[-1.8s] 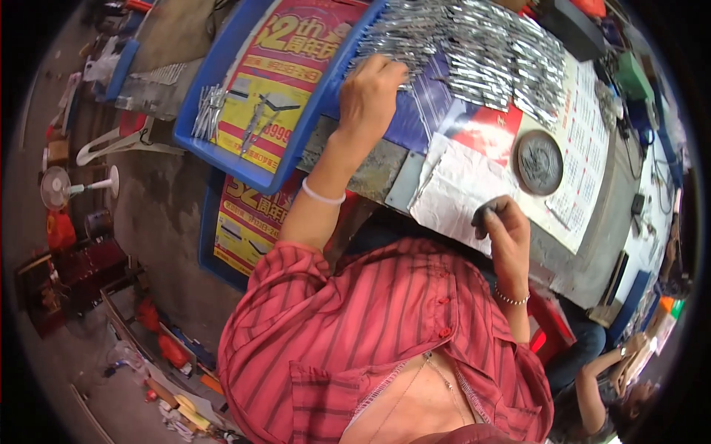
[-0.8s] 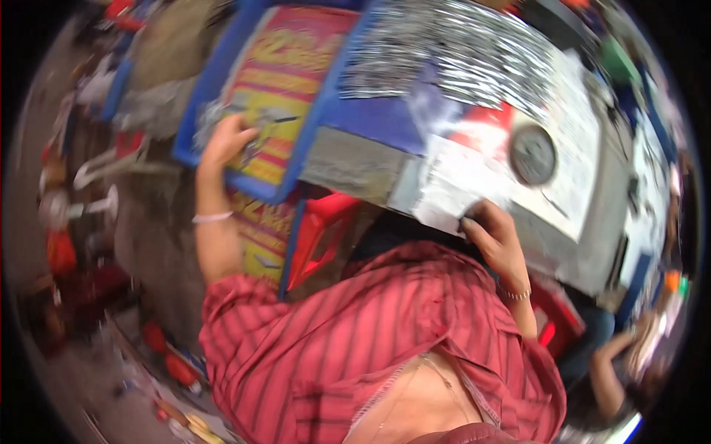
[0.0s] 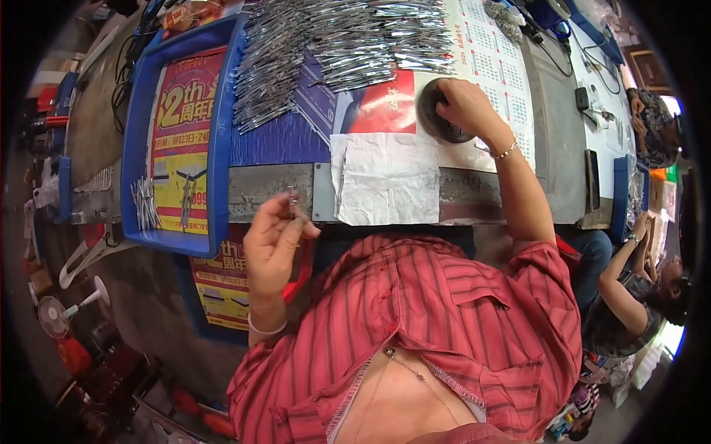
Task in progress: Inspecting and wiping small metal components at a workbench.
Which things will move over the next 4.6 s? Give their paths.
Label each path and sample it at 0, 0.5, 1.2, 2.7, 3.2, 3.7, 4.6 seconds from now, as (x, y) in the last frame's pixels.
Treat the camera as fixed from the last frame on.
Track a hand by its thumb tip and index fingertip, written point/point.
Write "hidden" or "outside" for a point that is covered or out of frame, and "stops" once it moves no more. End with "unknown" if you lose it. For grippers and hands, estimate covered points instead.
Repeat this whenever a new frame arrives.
slim silver metal component: (295, 208) (348, 200) (391, 215) (396, 222) stops
left hand: (298, 222)/(291, 192) (345, 216)/(358, 193) (385, 225)/(392, 211) (383, 233)/(386, 221) (377, 236)/(382, 223) (382, 241)/(383, 227) (381, 244)/(379, 228)
right hand: (444, 104)/(445, 94) (481, 96)/(479, 90) (426, 204)/(414, 197) (421, 216)/(418, 198) (416, 232)/(412, 219) (420, 223)/(423, 214) (411, 219)/(408, 216)

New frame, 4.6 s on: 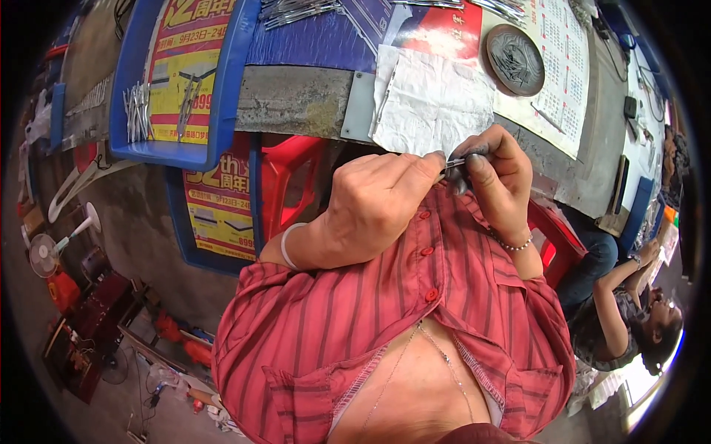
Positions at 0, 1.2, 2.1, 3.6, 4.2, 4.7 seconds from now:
slim silver metal component: (452, 163) (438, 144) (435, 151) hidden hidden hidden
left hand: (427, 179)/(434, 159) (415, 163)/(423, 143) (410, 171)/(415, 150) (294, 9)/(293, 0) (193, 103)/(182, 109) (161, 104)/(153, 90)
right hand: (473, 158)/(467, 154) (454, 135)/(451, 141) (451, 138)/(446, 146) (445, 127)/(444, 130) (450, 144)/(454, 139) (535, 74)/(536, 66)

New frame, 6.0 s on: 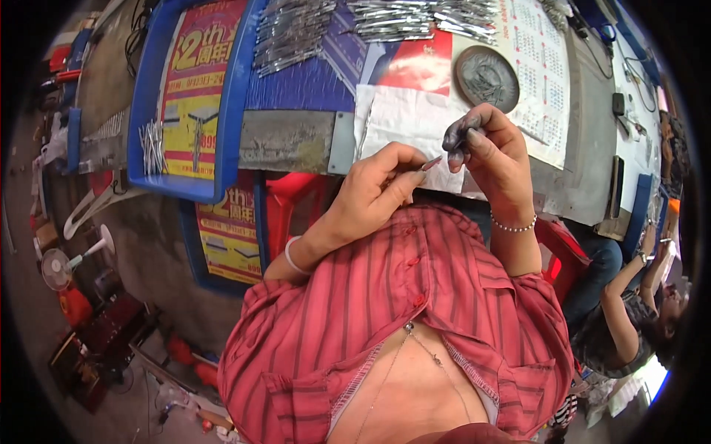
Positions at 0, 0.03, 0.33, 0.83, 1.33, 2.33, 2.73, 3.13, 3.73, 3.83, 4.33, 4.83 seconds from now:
slim silver metal component: (430, 163) (428, 167) (425, 174) (421, 173) (421, 172) (404, 163) (389, 132) hidden hidden hidden hidden hidden
left hand: (413, 178)/(419, 166) (415, 179)/(420, 167) (412, 187)/(416, 176) (406, 184)/(409, 173) (395, 186)/(402, 171) (384, 179)/(387, 164) (364, 149)/(368, 135) (294, 29)/(295, 25) (269, 66)/(271, 57) (229, 103)/(228, 94) (212, 144)/(202, 150) (216, 157)/(207, 154)
right hand: (472, 131)/(464, 124) (468, 135)/(462, 130) (456, 148)/(449, 149) (439, 164)/(441, 159) (438, 162)/(433, 164) (419, 150)/(416, 157) (423, 138)/(411, 141) (424, 157)/(422, 159) (421, 161)/(421, 162) (414, 159)/(413, 161) (400, 185)/(404, 184) (503, 89)/(504, 82)

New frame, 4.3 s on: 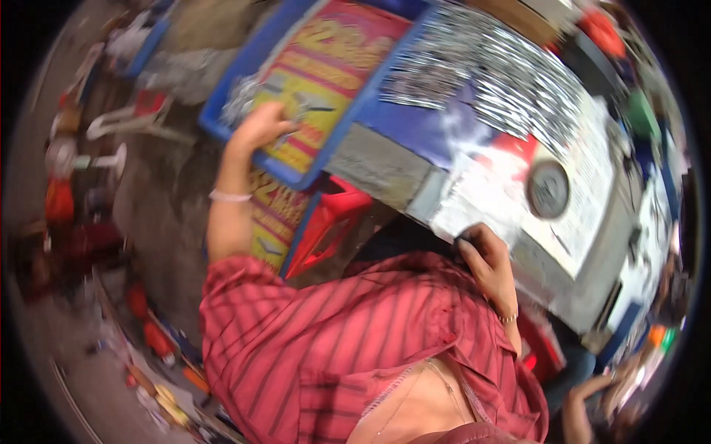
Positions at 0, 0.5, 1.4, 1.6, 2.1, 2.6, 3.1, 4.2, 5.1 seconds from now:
slim silver metal component: hidden (311, 130) (484, 230) (490, 238) (492, 243) (490, 244) (487, 240) (479, 233) hidden
left hand: (294, 129)/(280, 129) (321, 145)/(314, 138) (476, 236)/(481, 227) (479, 244)/(484, 236) (477, 248)/(484, 240) (473, 249)/(480, 241) (464, 243)/(475, 235) (459, 237)/(471, 228) (436, 93)/(439, 86)
right hand: (462, 244)/(464, 244) (558, 196)/(560, 191) (545, 214)/(543, 204) (517, 242)/(515, 228) (518, 249)/(520, 231) (514, 252)/(519, 233) (501, 241)/(499, 236) (491, 231)/(488, 237) (486, 224)/(484, 223)

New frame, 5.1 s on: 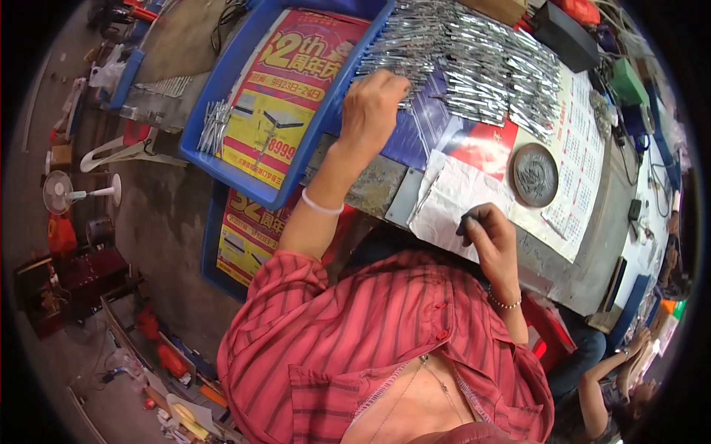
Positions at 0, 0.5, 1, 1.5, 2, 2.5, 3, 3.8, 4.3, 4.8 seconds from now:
slim silver metal component: hidden hidden hidden hidden (403, 208) (466, 223) (470, 241) (471, 256) stops
left hand: (403, 94)/(405, 86) (391, 71)/(393, 63) (273, 142)/(260, 139) (247, 129)/(238, 117) (396, 229)/(405, 203) (457, 234)/(466, 222) (459, 248)/(465, 240) (456, 262)/(460, 254) stops
right hand: (469, 222)/(467, 221) (464, 234)/(463, 234) (449, 232)/(449, 231) (551, 188)/(552, 184) (535, 174)/(539, 168) (529, 210)/(528, 191) (503, 229)/(496, 227) (495, 247)/(494, 242) (497, 242)/(492, 243) (501, 243)/(494, 242)

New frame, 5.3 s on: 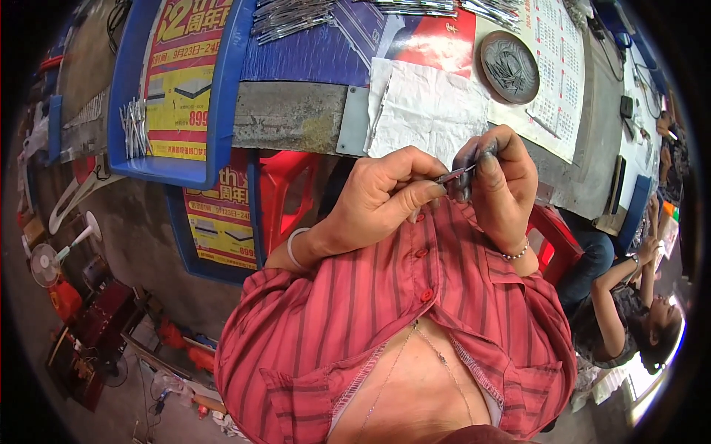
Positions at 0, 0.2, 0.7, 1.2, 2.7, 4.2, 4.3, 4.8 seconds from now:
slim silver metal component: (452, 175) (449, 174) (449, 170) (445, 166) (436, 156) hidden hidden hidden
left hand: (434, 189)/(440, 179) (433, 189)/(435, 175) (426, 182)/(428, 167) (418, 183)/(426, 164) (411, 173)/(417, 157) (190, 94)/(185, 84) (152, 131)/(146, 124) (153, 121)/(131, 121)
right hand: (486, 157)/(477, 154) (481, 157)/(474, 152) (470, 159)/(466, 157) (463, 156)/(461, 163) (451, 140)/(449, 151) (430, 150)/(435, 151) (412, 156)/(418, 153) (397, 172)/(404, 165)

